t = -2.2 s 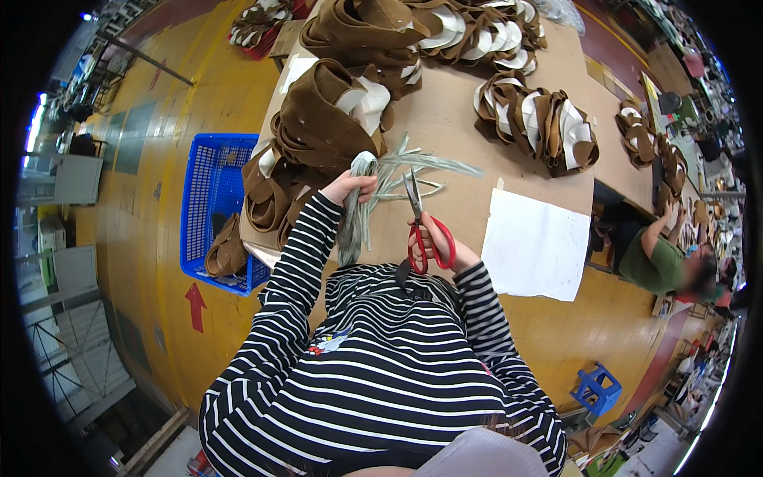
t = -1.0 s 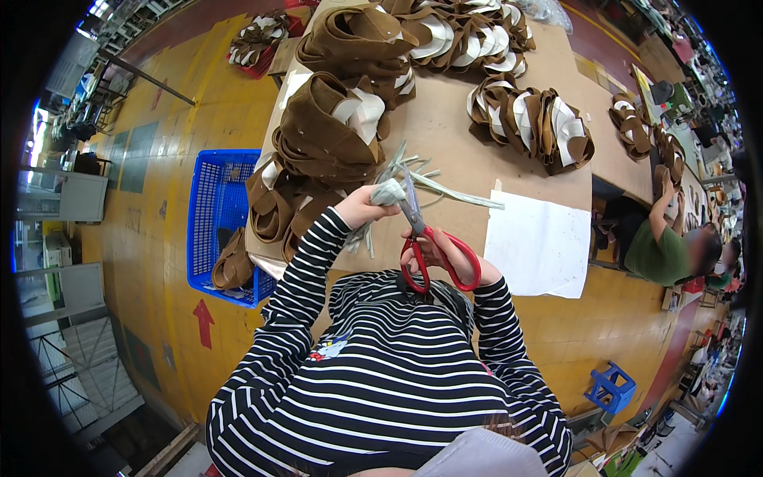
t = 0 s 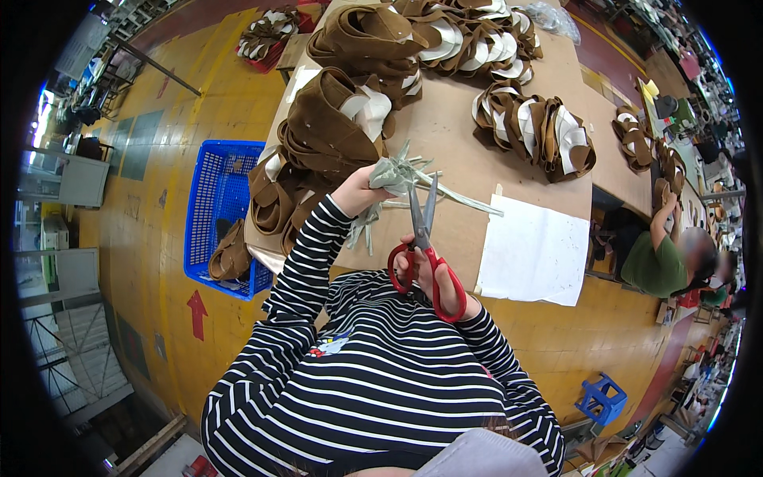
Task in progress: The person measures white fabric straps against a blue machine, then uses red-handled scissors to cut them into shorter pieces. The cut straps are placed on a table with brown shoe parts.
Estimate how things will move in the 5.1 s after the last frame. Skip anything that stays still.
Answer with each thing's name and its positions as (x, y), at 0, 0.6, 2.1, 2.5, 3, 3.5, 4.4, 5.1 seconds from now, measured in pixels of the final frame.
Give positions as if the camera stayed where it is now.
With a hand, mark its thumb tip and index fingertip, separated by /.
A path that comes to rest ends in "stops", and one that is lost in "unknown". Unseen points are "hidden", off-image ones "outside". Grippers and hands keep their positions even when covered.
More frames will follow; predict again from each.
red-handled scissors: (423, 248) (465, 249) (429, 241) (429, 240) (455, 243) (446, 263) (497, 248) (492, 252)
bundle of white straps: (379, 191) (347, 162) (306, 194) (301, 202) (296, 177) (304, 148) (330, 207) (434, 166)
left hand: (394, 197)/(400, 186) (282, 125)/(291, 132) (203, 215)/(209, 205) (193, 222)/(201, 213) (176, 177)/(186, 171) (186, 143)/(205, 149) (322, 166)/(339, 151) (465, 130)/(463, 129)
right hand: (440, 261)/(403, 242) (505, 258)/(438, 242) (460, 223)/(406, 237) (451, 223)/(412, 231) (470, 231)/(443, 236) (485, 250)/(414, 263) (485, 246)/(504, 248) (408, 204)/(412, 175)

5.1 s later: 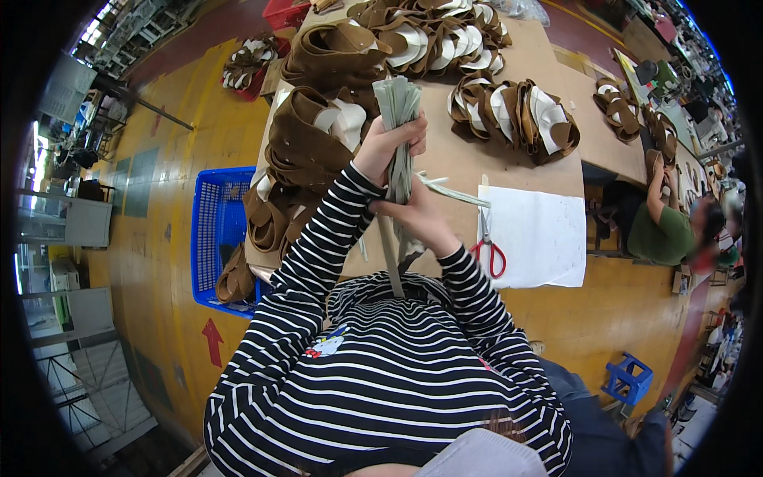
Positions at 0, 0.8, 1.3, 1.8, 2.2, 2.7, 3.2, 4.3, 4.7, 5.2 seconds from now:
bundle of white straps: (399, 161) (476, 221) (403, 197) (390, 182) (395, 195) (345, 188) (281, 218) (324, 225) (276, 272) (282, 265)
cut white strap piece: (453, 194) (453, 194) (453, 194) (453, 194) (453, 194) (453, 194) (435, 183) (358, 230) hidden hidden
left hand: (420, 121)/(419, 120) (379, 171)/(384, 169) (409, 181)/(411, 188) (392, 173)/(406, 179) (399, 195)/(415, 198) (324, 136)/(332, 144) (266, 181)/(271, 192) (322, 203)/(327, 195) (255, 247)/(266, 247) (278, 242)/(284, 245)
right hand: (382, 201)/(384, 174) (460, 212)/(462, 216) (401, 221)/(403, 222) (403, 234)/(403, 235) (395, 242)/(396, 244) (383, 252)/(378, 245) (418, 216)/(420, 207) (392, 231)/(388, 229) (393, 183)/(404, 202) (380, 187)/(386, 186)

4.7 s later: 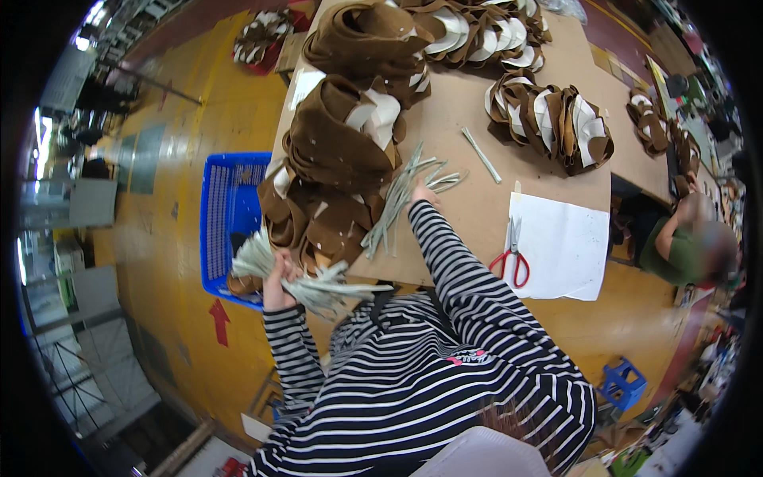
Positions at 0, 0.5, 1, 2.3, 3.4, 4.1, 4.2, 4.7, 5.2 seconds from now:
bundle of white straps: (298, 281) (304, 274) (418, 214) (434, 209) (434, 218) (414, 213) (428, 216) (370, 212) (475, 233)
small bunch of cut white straps: (402, 194) (404, 209) (461, 231) (490, 219) hidden hidden hidden hidden hidden
left hand: (276, 254)/(287, 254) (301, 249)/(307, 251) (435, 211)/(438, 193) (438, 184)/(447, 188) (449, 211)/(455, 202) (428, 184)/(426, 184) (443, 195)/(442, 193) (325, 139)/(336, 152) (369, 173)/(380, 179)
right hand: (420, 179)/(430, 199) (406, 181)/(412, 181) (441, 227)/(435, 235) (475, 220)/(467, 218) (462, 234)/(460, 235) (435, 256)/(482, 193) (423, 258)/(449, 194) (401, 265)/(401, 258) (470, 217)/(463, 223)

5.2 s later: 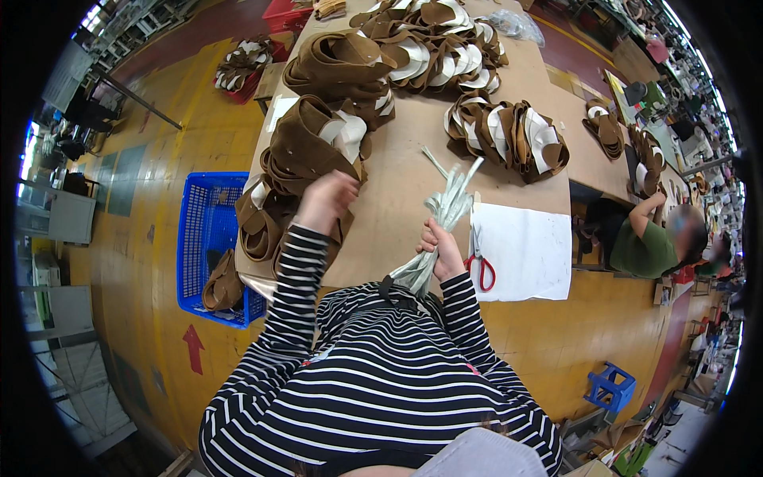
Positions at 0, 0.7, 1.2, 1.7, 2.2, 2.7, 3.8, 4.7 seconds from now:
red-handled scissors: (477, 256) (477, 256) (475, 261) (457, 254) (400, 206) (411, 210) stops
bundle of white straps: (436, 233) (391, 179) (387, 196) (382, 197) (384, 194) (377, 203) stops
left hand: (338, 178)/(347, 184) (406, 174)/(402, 180) (387, 208)/(381, 204) (396, 225)/(369, 198) (393, 224)/(364, 199) (383, 258)/(370, 243) (372, 392)/(372, 389) (274, 444)/(278, 449)
right hand: (431, 219)/(425, 226) (388, 226)/(397, 216) (475, 278)/(485, 261) (463, 260)/(463, 252) (413, 207)/(408, 199) (417, 272)/(411, 269) (336, 325)/(339, 321) (204, 364)/(206, 361)

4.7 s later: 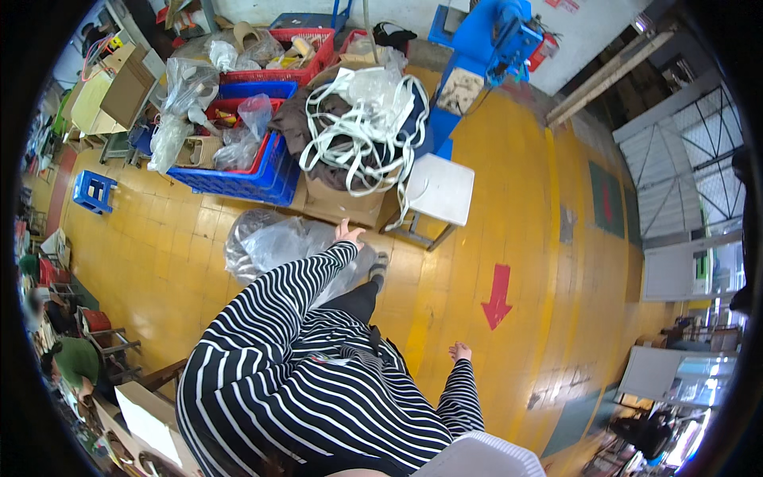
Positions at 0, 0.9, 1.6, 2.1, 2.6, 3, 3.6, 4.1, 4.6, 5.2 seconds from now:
long white fabric strap: (358, 141) (358, 141) (367, 156) (361, 160) (361, 162) (358, 157) (364, 153) (352, 158) (374, 183) (393, 159)
left hand: (362, 247)/(362, 232) (391, 192)/(384, 187) (426, 186)/(428, 175) (406, 183)/(383, 181) (401, 186)/(394, 184) (409, 187)/(407, 181) (411, 151)/(420, 160) (183, 256)/(188, 249) (389, 166)/(395, 163) (377, 159)/(381, 157)
right hand: (453, 341)/(452, 341) (457, 195)/(454, 191) (430, 182)/(420, 170) (417, 184)/(411, 181) (401, 141)/(396, 131) (371, 92)/(373, 83) (436, 168)/(430, 146) (468, 98)/(463, 95) (528, 133)/(487, 156) (506, 123)/(504, 132)

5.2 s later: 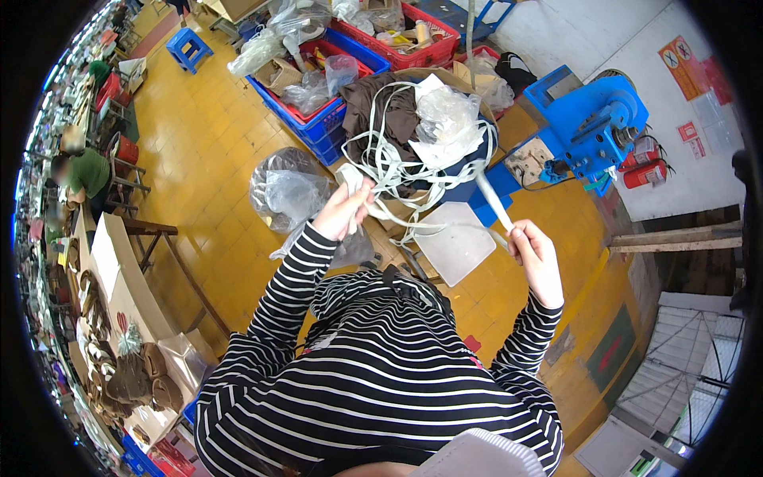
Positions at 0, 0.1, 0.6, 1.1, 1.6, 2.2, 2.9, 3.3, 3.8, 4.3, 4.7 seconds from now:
long white fabric strap: (399, 191) (399, 186) (452, 215) (446, 206) (497, 132) (539, 227) (509, 242) (516, 235) (535, 208) (538, 203) (521, 211)
left hand: (362, 185)/(373, 185) (375, 173)/(390, 172) (441, 220)/(450, 244) (438, 213)/(432, 233) (434, 136)/(427, 153) (496, 270)/(488, 289) (496, 242)/(492, 262) (495, 243)/(487, 261) (497, 232)/(489, 251) (490, 231)/(485, 248) (472, 234)/(475, 246)
right hand: (516, 230)/(508, 238) (506, 245)/(501, 249) (618, 193)/(613, 198) (673, 175)/(669, 169) (634, 113)/(636, 117) (528, 244)/(516, 238) (503, 276)/(483, 278) (519, 286)/(512, 273) (564, 164)/(558, 179) (616, 139)/(611, 144) (614, 135)/(608, 142)

